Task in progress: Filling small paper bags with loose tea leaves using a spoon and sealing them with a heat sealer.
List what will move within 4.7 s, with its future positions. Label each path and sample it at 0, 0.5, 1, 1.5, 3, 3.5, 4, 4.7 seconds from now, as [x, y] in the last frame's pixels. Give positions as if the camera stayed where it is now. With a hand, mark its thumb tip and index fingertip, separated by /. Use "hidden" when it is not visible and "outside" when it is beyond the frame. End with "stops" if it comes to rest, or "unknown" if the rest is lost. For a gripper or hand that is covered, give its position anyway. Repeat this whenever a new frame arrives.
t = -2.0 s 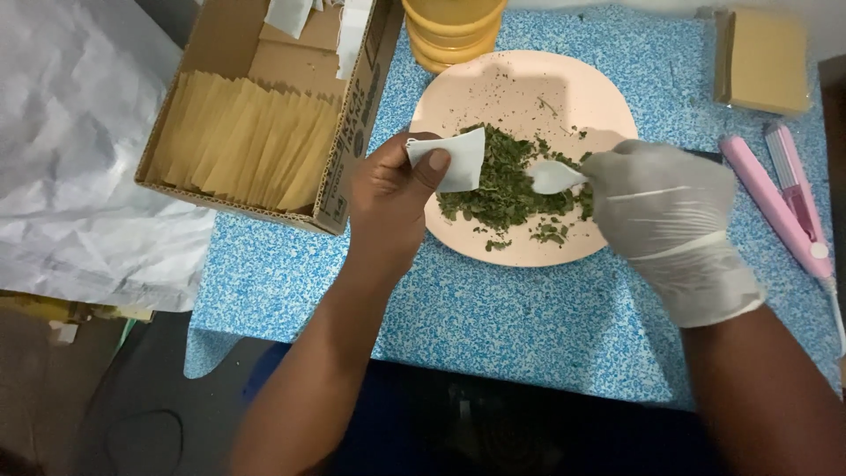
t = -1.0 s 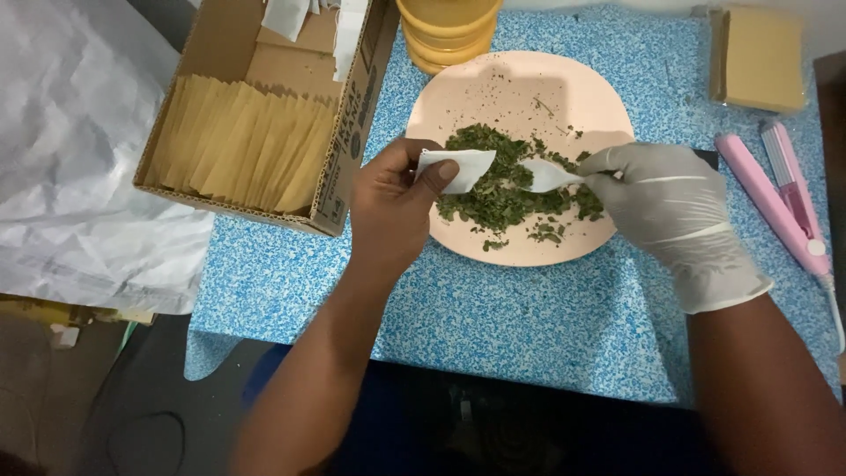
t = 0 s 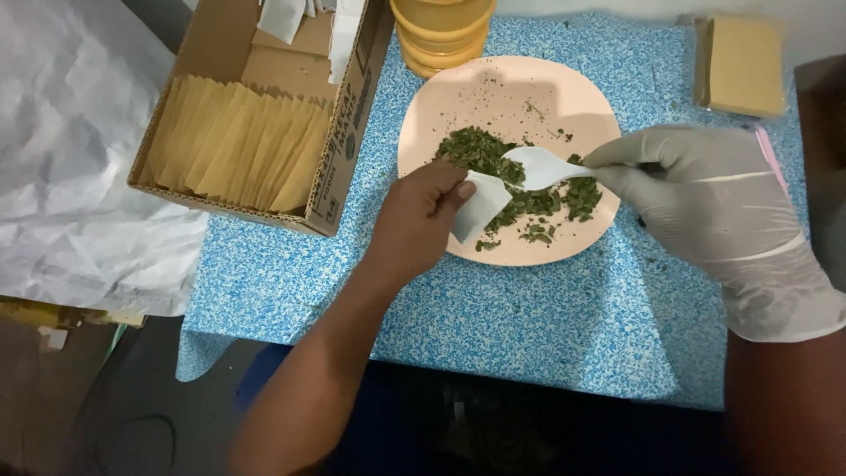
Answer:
white paper tea bag: [478, 204] [485, 215] [499, 209] [499, 213] [484, 189] [496, 179] [493, 183] [479, 187]
white plastic spoon: [571, 169] [563, 183] [557, 163] [554, 162] [513, 153] [522, 149] [552, 174] [552, 174]
left hand: [466, 185]/[452, 211] [477, 190]/[470, 217] [491, 206]/[493, 166] [495, 213]/[507, 165] [481, 174]/[484, 166] [486, 169]/[492, 169] [487, 182]/[480, 175] [474, 186]/[463, 173]
right hand: [597, 169]/[590, 161] [592, 174]/[585, 172] [573, 148]/[565, 147] [588, 139]/[563, 149] [504, 183]/[510, 151] [516, 174]/[534, 144] [746, 204]/[739, 169] [739, 233]/[711, 213]

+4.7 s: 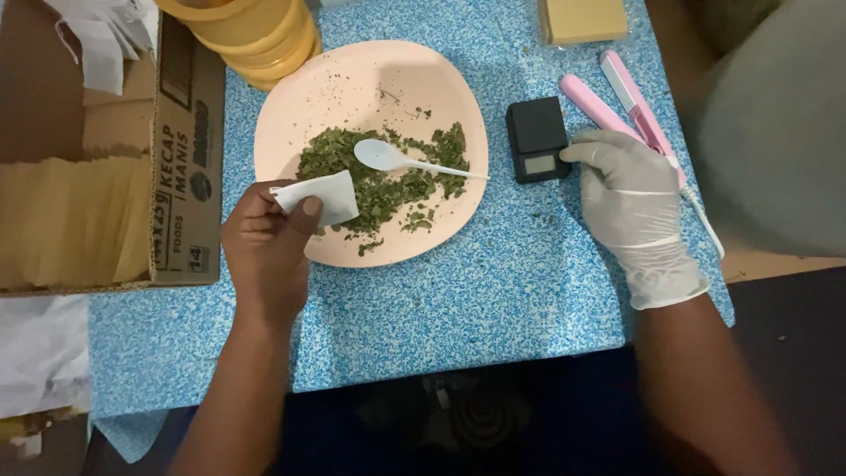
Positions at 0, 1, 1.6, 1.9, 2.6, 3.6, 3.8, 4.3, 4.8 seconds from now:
white paper tea bag: [321, 200] [339, 215] [395, 228] [389, 228] [404, 229] [418, 220] stops
left hand: [312, 202]/[301, 190] [328, 213]/[325, 207] [387, 220]/[387, 214] [380, 221]/[373, 218] [393, 228]/[387, 219] [359, 223]/[353, 205] [374, 225]/[387, 218] [400, 258]/[417, 252] [400, 245]/[380, 209]
right hand: [595, 166]/[566, 154] [434, 262]/[412, 259] [414, 249]/[428, 211] [414, 244]/[426, 213] [413, 239]/[434, 202] [433, 228]/[454, 181] [427, 225]/[447, 180] stops

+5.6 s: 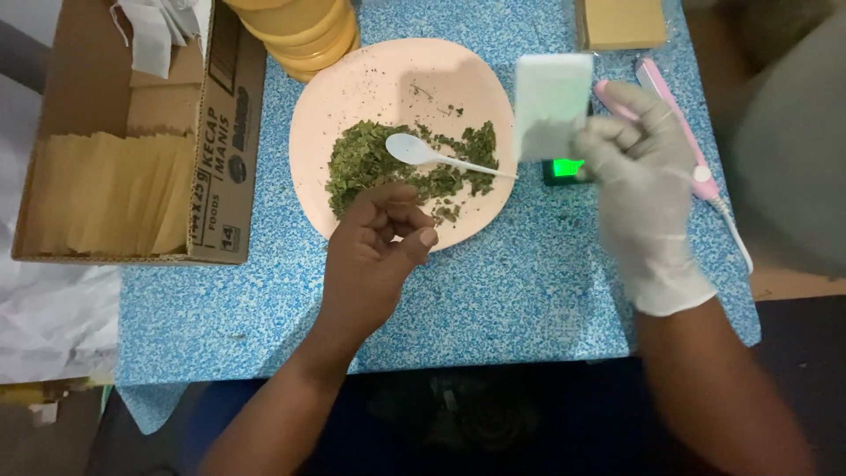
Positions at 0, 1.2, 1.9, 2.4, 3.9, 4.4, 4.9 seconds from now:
white paper tea bag: [551, 107] [572, 112] stops
left hand: [427, 232]/[414, 192] [417, 232]/[405, 195] [414, 228]/[402, 192] [414, 231]/[402, 191] [409, 227]/[399, 188] [392, 227]/[383, 191] [389, 227]/[380, 193]
right hand: [579, 129]/[600, 87] [606, 96]/[637, 85] [653, 99]/[658, 79] [657, 97]/[662, 77] [645, 63]/[652, 63] [588, 62]/[602, 63] [591, 72]/[607, 82]

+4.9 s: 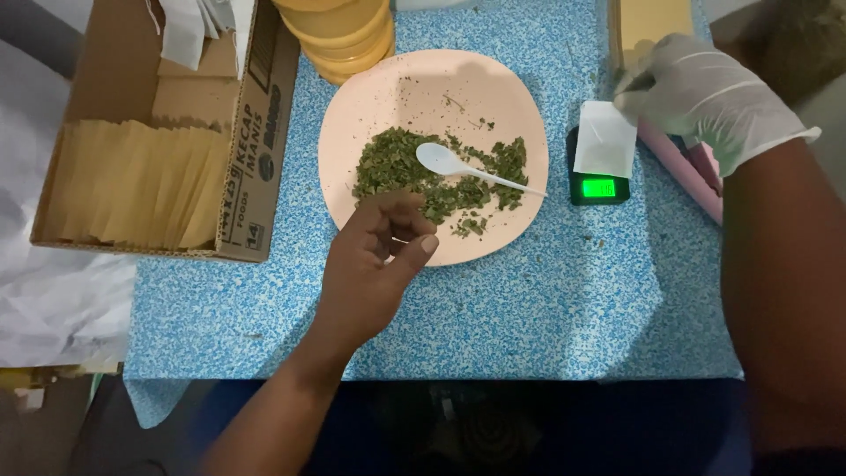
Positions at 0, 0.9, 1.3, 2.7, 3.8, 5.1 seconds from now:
white paper tea bag: [605, 139] [359, 171] [356, 173] [364, 179] [391, 193] [415, 204]
white plastic spoon: [468, 169] [468, 169] [481, 159] [492, 159] [527, 139] [488, 150]
left hand: [428, 237]/[421, 203] [363, 194]/[349, 148] [347, 177]/[344, 170] [347, 182]/[346, 178] [379, 192]/[355, 215] [393, 195]/[415, 189]
right hand: [629, 97]/[644, 109] [384, 149]/[380, 151] [442, 142]/[442, 122] [480, 153]/[503, 170] [504, 148]/[505, 133] [533, 130]/[500, 173]

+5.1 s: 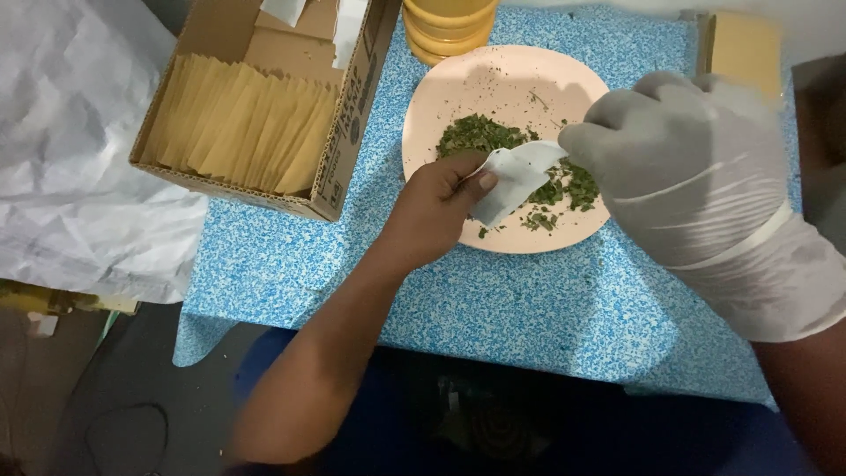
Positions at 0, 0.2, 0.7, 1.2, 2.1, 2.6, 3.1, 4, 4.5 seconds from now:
white paper tea bag: [506, 186] [504, 183] [500, 168] [484, 166] [510, 171] [517, 169] [507, 167] [492, 170] [490, 173]
white plastic spoon: [560, 151] [543, 149] [557, 129] [554, 150] hidden hidden hidden hidden hidden
left hand: [491, 174]/[508, 172] [488, 178]/[506, 160] [481, 167]/[493, 184] [456, 150]/[471, 137] [481, 151]/[490, 136] [480, 151]/[481, 139] [489, 160]/[492, 157] [493, 167]/[459, 104] [490, 165]/[462, 111]
right hand: [658, 130]/[616, 167] [657, 141]/[616, 171] [678, 141]/[624, 144] [564, 157]/[567, 148] [532, 182]/[535, 175] [542, 174]/[547, 168] [521, 178]/[524, 178] [507, 195]/[529, 164] [510, 199]/[533, 166]

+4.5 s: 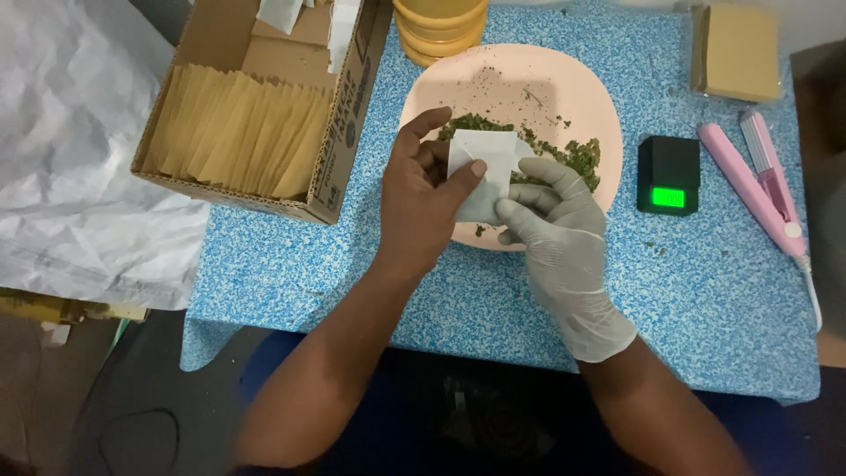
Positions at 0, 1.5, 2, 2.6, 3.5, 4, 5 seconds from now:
white paper tea bag: [481, 173] [682, 148] [683, 155] [684, 154] [683, 154] [686, 142] [505, 176]
left hand: [479, 166]/[449, 114] [467, 172]/[452, 130] [466, 174]/[454, 130] [469, 174]/[453, 131] [464, 176]/[450, 132] [519, 196]/[518, 155] [498, 197]/[491, 166]
right hand: [500, 199]/[523, 165] [708, 166]/[738, 137] [739, 161]/[734, 142] [765, 164]/[768, 149] [713, 170]/[719, 151] [706, 173]/[738, 136] [727, 197]/[706, 162]

